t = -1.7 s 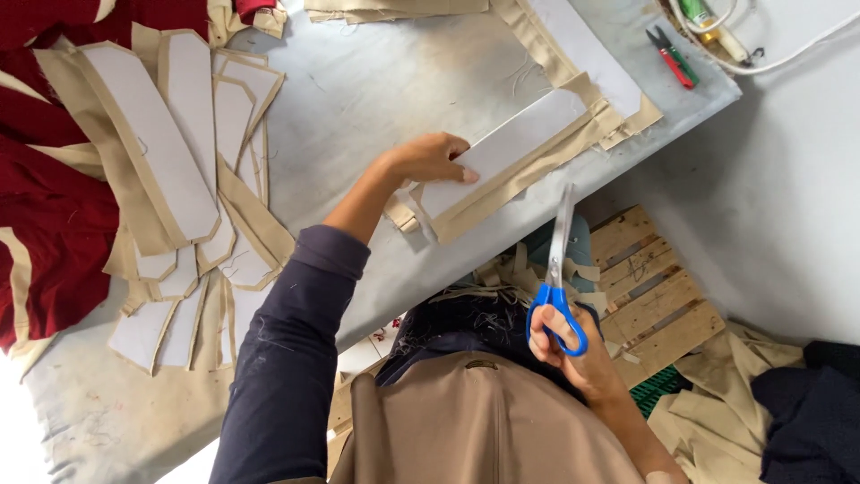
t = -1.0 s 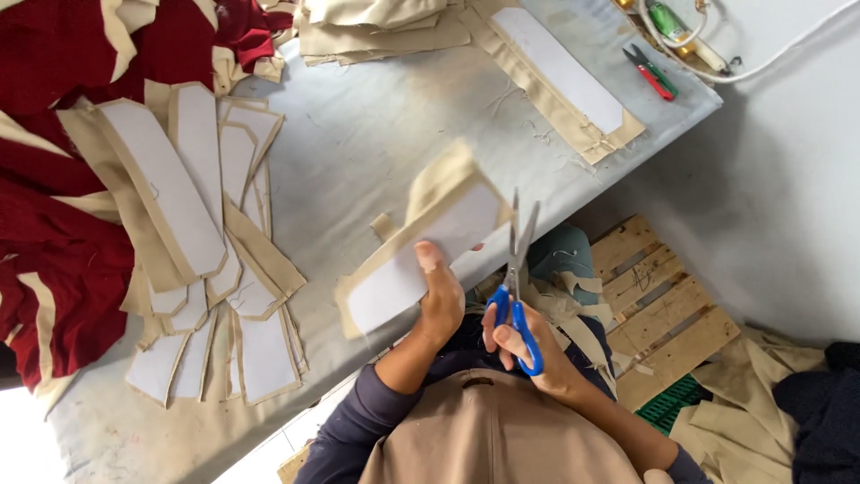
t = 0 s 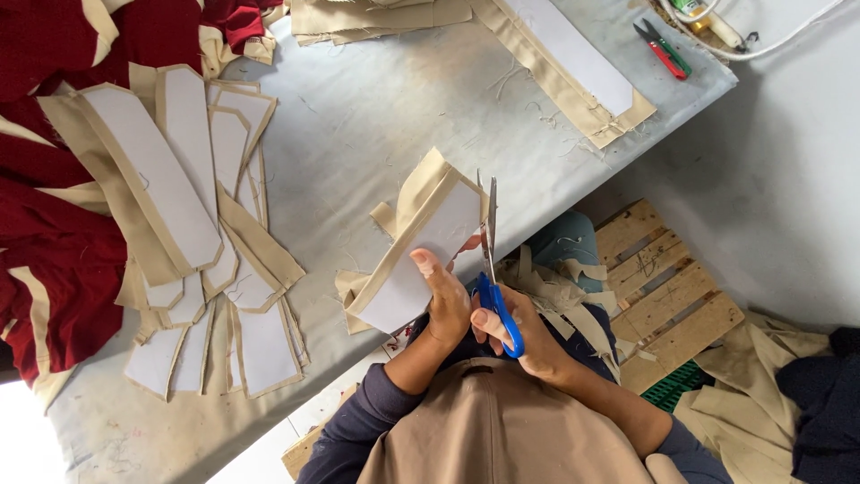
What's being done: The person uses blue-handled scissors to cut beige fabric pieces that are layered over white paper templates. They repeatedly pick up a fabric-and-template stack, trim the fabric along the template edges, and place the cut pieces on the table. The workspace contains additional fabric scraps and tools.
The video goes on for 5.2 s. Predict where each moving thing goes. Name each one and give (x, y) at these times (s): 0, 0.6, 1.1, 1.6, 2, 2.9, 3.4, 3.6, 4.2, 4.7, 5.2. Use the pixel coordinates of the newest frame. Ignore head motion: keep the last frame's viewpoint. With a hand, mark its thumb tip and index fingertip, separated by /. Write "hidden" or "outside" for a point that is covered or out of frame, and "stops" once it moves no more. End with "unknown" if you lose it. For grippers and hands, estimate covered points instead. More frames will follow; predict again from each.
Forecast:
blue-handled scissors: (490, 276) (492, 275) (489, 276) (491, 276) (497, 295) (483, 283) (481, 281) (481, 281) (481, 289) (512, 284) (536, 273)
beige fabric piece with white template: (417, 246) (419, 244) (417, 243) (410, 235) (368, 174) (371, 151) (375, 149) (377, 149) (376, 149) (410, 152) (353, 186)
left hand: (447, 259)/(424, 238) (452, 244)/(442, 226) (436, 224)/(459, 220) (445, 221)/(466, 227) (417, 174)/(393, 158) (419, 179)/(432, 166) (423, 181)/(432, 167) (423, 181)/(432, 168) (417, 179)/(426, 171) (372, 190)/(365, 192) (270, 228)/(264, 207)
right hand: (472, 311)/(471, 315) (472, 307)/(473, 317) (471, 308)/(481, 325) (475, 310)/(485, 330) (487, 329)/(495, 339) (472, 316)/(487, 331) (469, 314)/(482, 326) (469, 314)/(483, 326) (469, 321)/(483, 333) (494, 311)/(505, 326) (513, 296)/(521, 313)

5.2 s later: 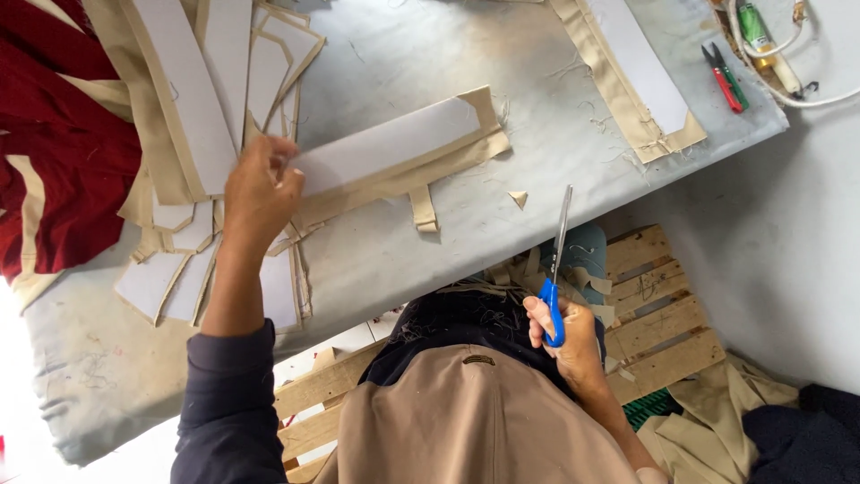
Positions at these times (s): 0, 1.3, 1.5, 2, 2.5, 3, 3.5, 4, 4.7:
blue-handled scissors: (552, 280) (537, 271) (522, 257) (520, 246) (524, 246) (528, 242) (531, 243) stops
beige fabric piece with white template: (392, 155) (407, 135) (412, 144) (424, 152) (430, 153) (441, 160) (443, 165) (453, 176) (449, 171)
left hand: (300, 179)/(298, 156) (462, 126)/(465, 121) (470, 138)/(476, 123) (486, 147)/(484, 127) (490, 151)/(492, 133) (498, 172)/(506, 158) (500, 183)/(506, 161) (506, 194)/(507, 166) (506, 200)/(501, 163)
right hand: (525, 298)/(529, 316) (513, 301)/(523, 316) (499, 288)/(501, 291) (496, 278)/(502, 284) (498, 272)/(509, 283) (502, 271)/(508, 282) (505, 271)/(511, 285) (511, 266)/(514, 278) (507, 268)/(515, 287)

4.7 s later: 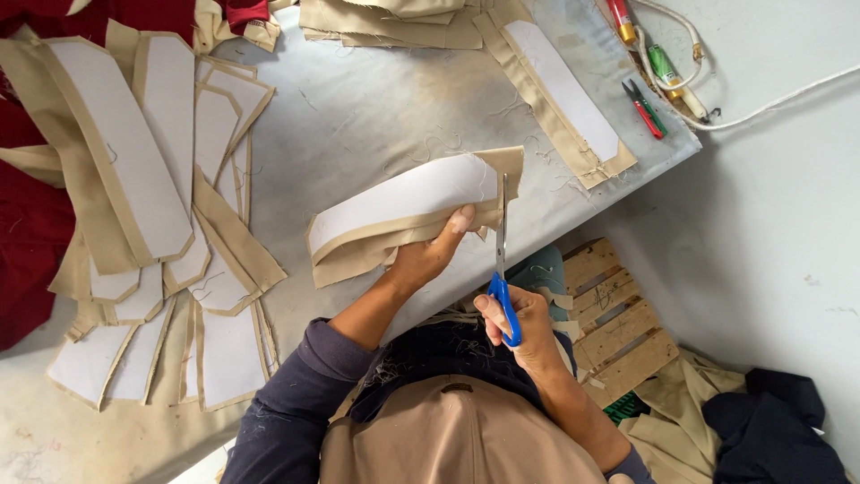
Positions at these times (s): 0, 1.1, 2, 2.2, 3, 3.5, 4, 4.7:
beige fabric piece with white template: (410, 208) (405, 206) (408, 203) (408, 205) (408, 206) (413, 206) (412, 207) (406, 177)
left hand: (468, 233)/(459, 197) (463, 218)/(447, 190) (464, 223)/(453, 196) (466, 227)/(456, 199) (467, 233)/(463, 206) (469, 243)/(468, 227) (475, 239)/(469, 225) (458, 207)/(451, 180)
right hand: (476, 297)/(486, 315) (474, 304)/(483, 319) (473, 307)/(482, 324) (473, 305)/(482, 319) (479, 306)/(478, 315) (478, 303)/(483, 317) (476, 304)/(482, 318) (483, 313)/(482, 318)

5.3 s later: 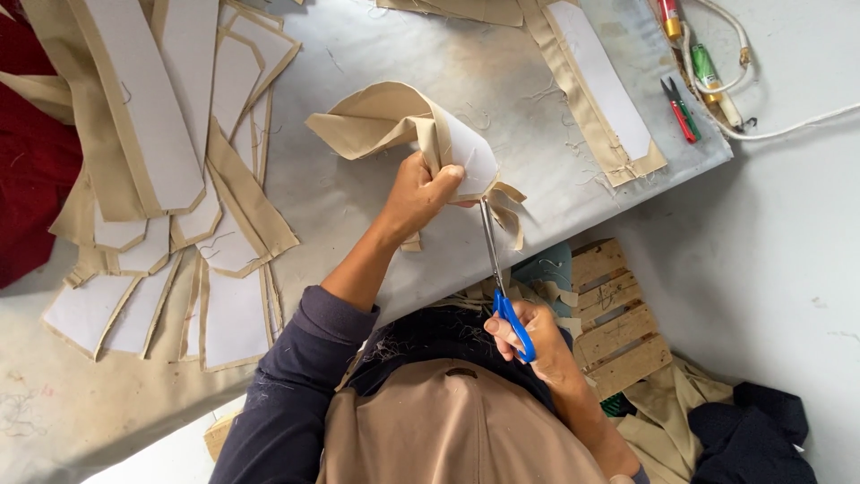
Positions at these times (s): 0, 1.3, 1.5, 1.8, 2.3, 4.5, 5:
blue-handled scissors: (500, 288) (498, 286) (498, 286) (499, 288) (527, 292) hidden hidden
beige fabric piece with white template: (419, 130) (423, 133) (422, 133) (422, 133) (336, 25) (170, 81) (170, 81)
beige fabric piece with white template: (591, 86) (591, 86) (591, 86) (591, 86) (591, 86) (610, 69) outside
left hand: (469, 172)/(474, 164) (478, 178)/(482, 165) (477, 176)/(481, 163) (479, 178)/(482, 166) (328, 61)/(324, 49) (545, 45)/(553, 20) outside
right hand: (485, 322)/(496, 331) (480, 319)/(491, 331) (478, 318)/(490, 332) (478, 319)/(491, 334) (507, 320)/(518, 340) unknown

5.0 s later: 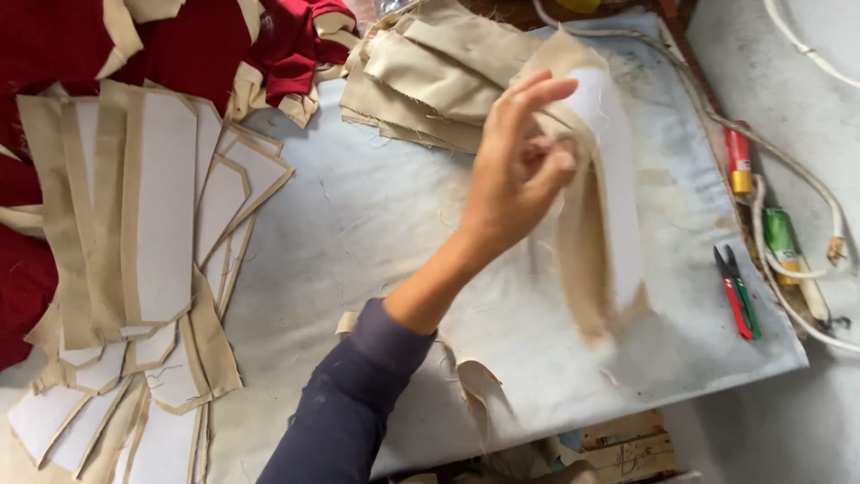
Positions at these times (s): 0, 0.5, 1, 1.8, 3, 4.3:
blue-handled scissors: hidden (654, 268) (568, 173) (573, 185) (554, 190) (557, 189)
beige fabric piece with white template: (598, 188) (462, 334) (453, 234) (422, 197) (413, 254) (350, 161)
left hand: (557, 155)/(573, 97) (414, 246)/(454, 223) (408, 190)/(411, 152) (474, 224)/(478, 201) (447, 242)/(460, 224) (347, 140)/(377, 106)
right hand: (606, 423)/(568, 386) (604, 359)/(537, 294) (514, 208)/(516, 203) (509, 201)/(504, 216) (498, 240)/(497, 232) (484, 239)/(489, 216)

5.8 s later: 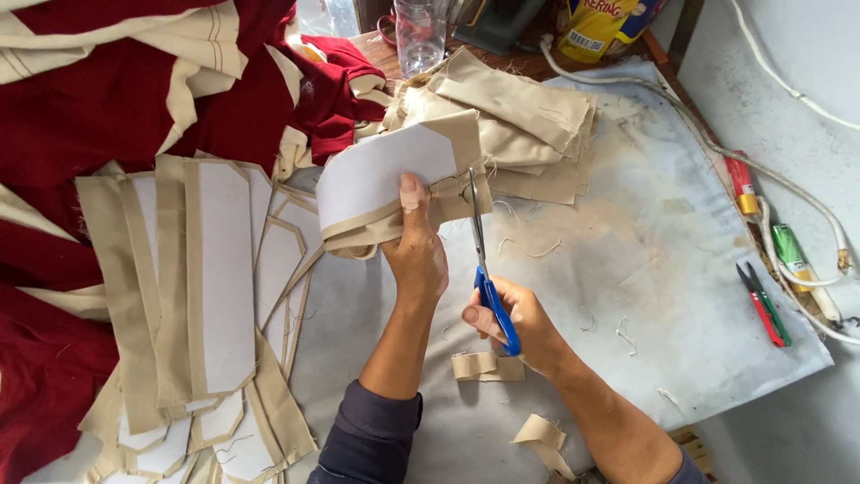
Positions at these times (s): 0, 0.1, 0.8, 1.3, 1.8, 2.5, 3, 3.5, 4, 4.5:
blue-handled scissors: (482, 272) (481, 270) (484, 268) (484, 268) (495, 262) (498, 263) (506, 257) (503, 256) (500, 259) (496, 261)
beige fabric piece with white template: (400, 181) (397, 180) (401, 182) (401, 182) (418, 188) (417, 189) (426, 193) (421, 190) (411, 182) (412, 184)
left hand: (408, 185)/(388, 164) (405, 185)/(383, 165) (412, 183)/(385, 163) (416, 183)/(390, 161) (442, 190)/(427, 168) (443, 189)/(427, 167) (457, 194)/(442, 169) (451, 191)/(439, 167) (441, 185)/(424, 164) (435, 192)/(420, 159)
right hand: (463, 313)/(470, 316) (461, 311)/(471, 318) (466, 305)/(474, 318) (467, 301)/(476, 320) (479, 299)/(474, 304) (479, 296)/(485, 316) (487, 291)/(487, 307) (480, 291)/(489, 308) (479, 293)/(490, 311) (483, 299)/(487, 311)

